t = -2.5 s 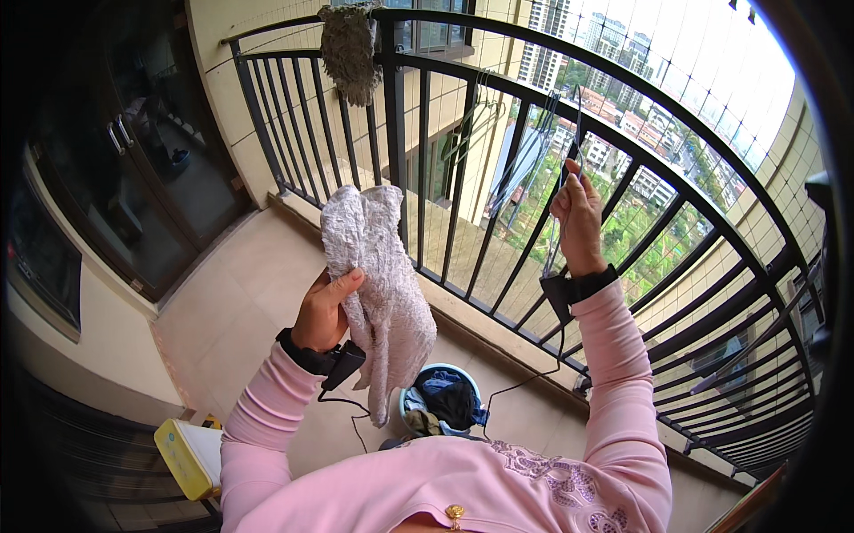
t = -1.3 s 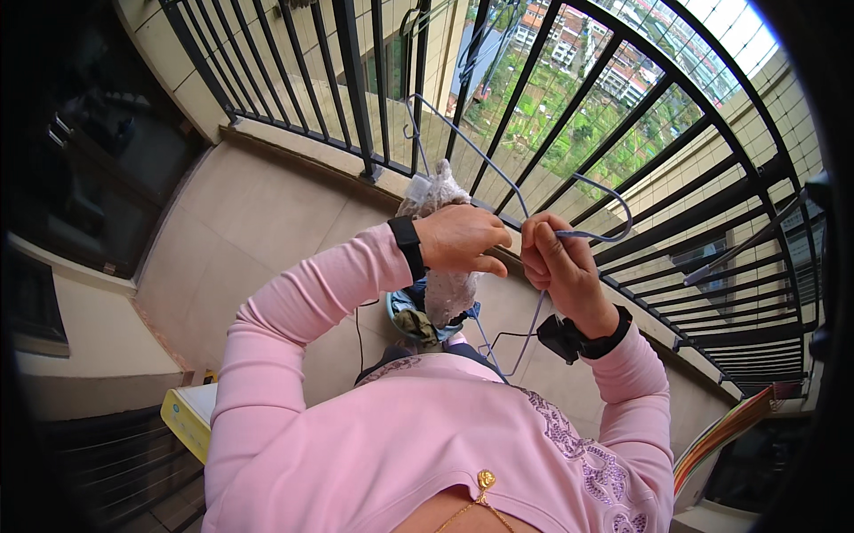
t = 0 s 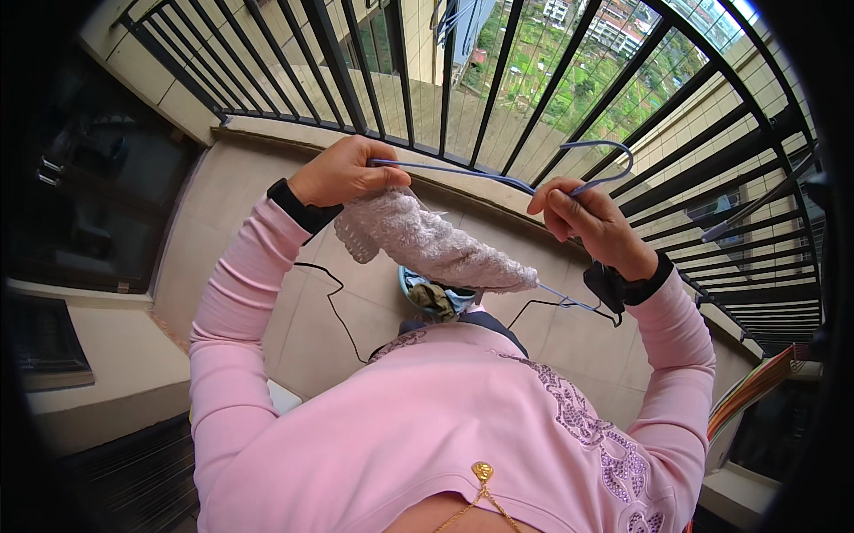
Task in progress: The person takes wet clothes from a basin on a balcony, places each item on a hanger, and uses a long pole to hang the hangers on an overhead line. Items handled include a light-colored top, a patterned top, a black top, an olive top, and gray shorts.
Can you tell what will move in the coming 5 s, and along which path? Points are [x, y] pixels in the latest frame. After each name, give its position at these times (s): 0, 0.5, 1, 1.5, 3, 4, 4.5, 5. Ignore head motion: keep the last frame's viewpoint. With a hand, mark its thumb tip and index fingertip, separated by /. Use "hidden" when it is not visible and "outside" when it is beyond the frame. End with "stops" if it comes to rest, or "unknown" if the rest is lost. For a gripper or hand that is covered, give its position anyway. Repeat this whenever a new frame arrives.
pale textured towel: [430, 243] [434, 204] [433, 176] [419, 198] [554, 219] [747, 180] [750, 134] [770, 127]
blue wire hanger: [514, 187] [485, 79] [428, 69] [466, 78] [602, 110] [780, 116] hidden hidden
long metal clothes pole: [767, 199] [767, 199] [767, 199] [767, 199] [767, 199] hidden hidden [728, 139]
left hand: [404, 179]/[398, 180] [357, 144]/[368, 162] [311, 156]/[321, 173] [293, 178]/[305, 200] [425, 94]/[431, 104] [735, 80]/[731, 84] [742, 37]/[735, 39] unknown
right hand: [553, 193]/[534, 211] [519, 206]/[534, 195] [550, 150]/[543, 145] [576, 109]/[597, 83] [694, 209]/[682, 208] [761, 179]/[760, 182] [775, 226]/[777, 217] [648, 327]/[643, 323]

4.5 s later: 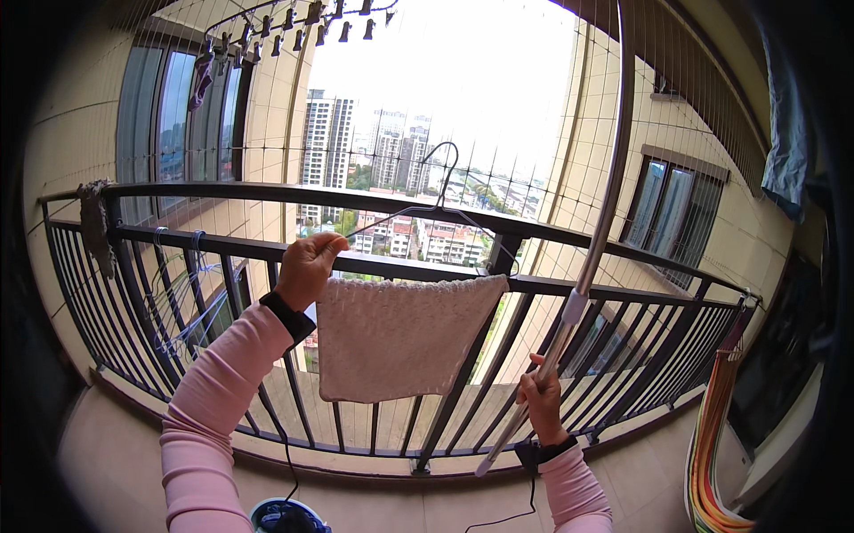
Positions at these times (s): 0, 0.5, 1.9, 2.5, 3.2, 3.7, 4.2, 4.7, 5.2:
pale textured towel: [400, 336] [382, 322] hidden hidden hidden hidden hidden hidden hidden
blue wire hanger: [434, 224] [390, 153] hidden hidden hidden hidden hidden hidden hidden
long metal clothes pole: [596, 247] [442, 335] hidden hidden hidden hidden hidden hidden hidden
left hand: [342, 242]/[344, 249] [269, 190]/[277, 197] unknown
right hand: [527, 376]/[529, 363] outside unknown

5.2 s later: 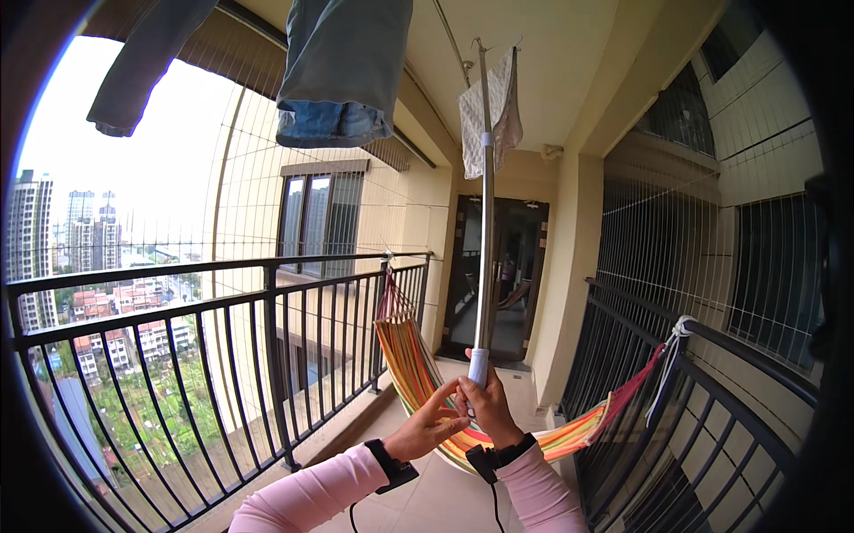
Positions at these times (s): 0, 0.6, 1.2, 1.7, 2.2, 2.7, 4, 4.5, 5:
pale textured towel: [491, 120] [431, 61] [454, 35] [413, 37] [413, 37] hidden hidden hidden hidden
blue wire hanger: [486, 61] [465, 22] [465, 4] [446, 5] hidden hidden hidden hidden hidden
long metal clothes pole: [487, 220] [443, 125] [438, 99] [420, 147] [281, 273] [64, 307] [37, 298] [56, 361] [47, 370]
left hand: [467, 422]/[459, 379] [420, 323]/[407, 287] [388, 330]/[375, 299] [391, 353]/[381, 329] [315, 401]/[300, 380] [150, 476]/[128, 446] unknown
right hand: [463, 378]/[465, 353] [439, 218]/[432, 226] [436, 172]/[430, 179] [419, 271]/[415, 270] [330, 415]/[325, 413] [167, 475]/[160, 471] [83, 452]/[84, 455] [93, 453]/[101, 456] unknown

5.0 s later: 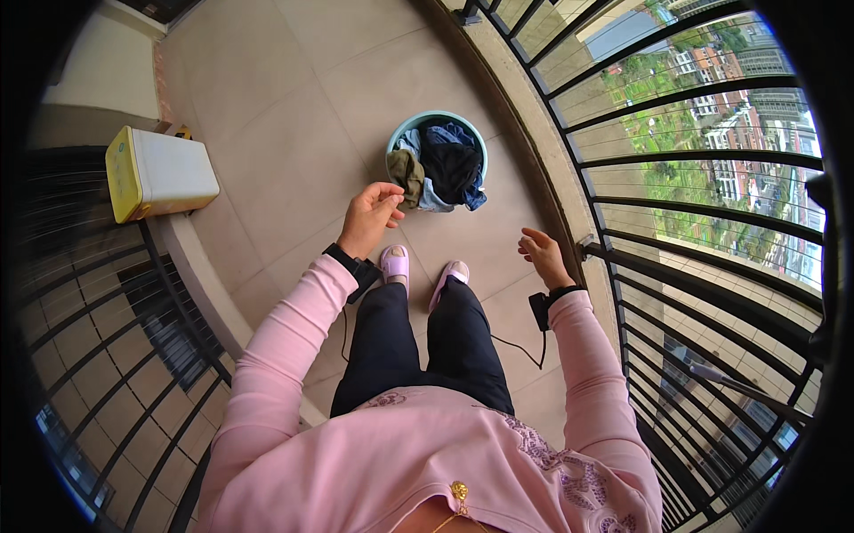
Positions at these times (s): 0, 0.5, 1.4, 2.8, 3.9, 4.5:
black top: [450, 167] [450, 168] [427, 133] outside [380, 31] [456, 81]
left hand: [398, 198]/[403, 194] [390, 175]/[393, 175] [429, 148]/[421, 134] unknown
right hand: [526, 240]/[524, 232] [447, 190]/[454, 189] [438, 126]/[441, 133] unknown

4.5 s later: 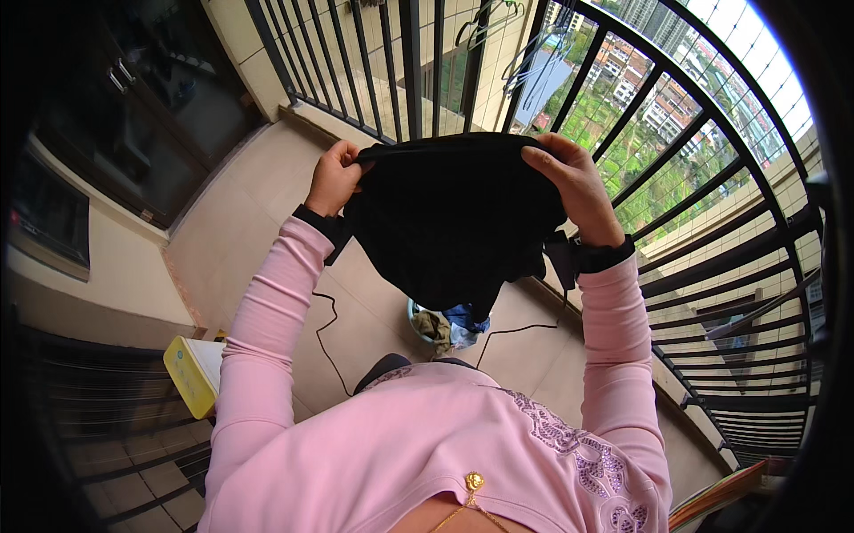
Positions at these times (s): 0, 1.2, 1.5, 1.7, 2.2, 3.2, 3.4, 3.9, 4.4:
black top: [454, 220] [463, 130] [468, 139] [470, 149] [456, 124] [414, 124] [425, 111] [437, 152] [436, 155]
blue wire hanger: hidden [555, 30] [555, 30] [555, 30] [561, 22] [521, 77] [475, 58] [503, 63] [429, 61]
left hand: [368, 162]/[364, 159] [429, 86]/[433, 87] [434, 90]/[435, 90] [443, 89]/[444, 89] [431, 68]/[434, 79] [455, 67]/[464, 66] [459, 61]/[471, 55] [463, 55]/[478, 50] [386, 62]/[399, 58]
right hand: [524, 152]/[522, 149] [561, 77]/[559, 79] [569, 93]/[579, 93] [545, 85]/[572, 86] [574, 73]/[571, 73] [634, 265]/[626, 253] [592, 226]/[585, 213] [460, 208]/[474, 189] [557, 208]/[574, 208]

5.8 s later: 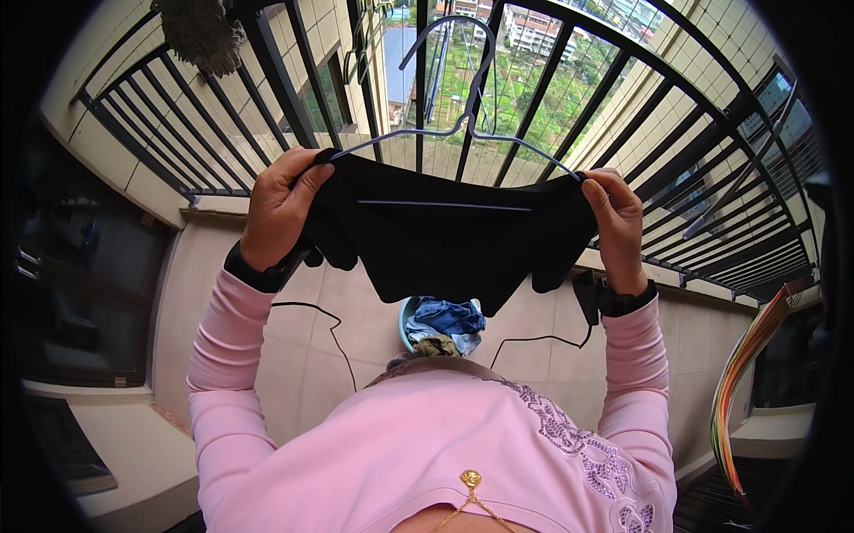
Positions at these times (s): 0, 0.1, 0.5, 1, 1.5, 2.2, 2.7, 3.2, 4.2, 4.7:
long metal clothes pole: [758, 160] [758, 160] [758, 160] [758, 160] [758, 160] [758, 160] [758, 160] [758, 160] [798, 133] [740, 161]
black top: [440, 237] [446, 224] [462, 217] [594, 272] [694, 330] [719, 313] [712, 252] [720, 218] [726, 172] [720, 132]
blue wire hanger: [460, 149] [462, 148] [485, 131] [634, 202] [730, 279] [752, 266] [736, 197] [738, 170] [754, 102] [762, 67]
left hand: [328, 167]/[331, 164] [328, 163]/[330, 160] [343, 134]/[349, 128] [521, 182]/[521, 172] [672, 255]/[671, 231] [708, 222]/[701, 213] [690, 156]/[686, 154] [689, 145]/[685, 140] [705, 68]/[700, 68] [706, 21]/[701, 22]
right hand: [593, 182]/[587, 173] [616, 180]/[608, 173] [604, 213]/[625, 192] [689, 256]/[698, 245] [752, 330]/[743, 330] [768, 334]/[760, 339] [777, 266]/[756, 249] [768, 216]/[758, 219] [757, 181]/[756, 182] [660, 324]/[658, 320]

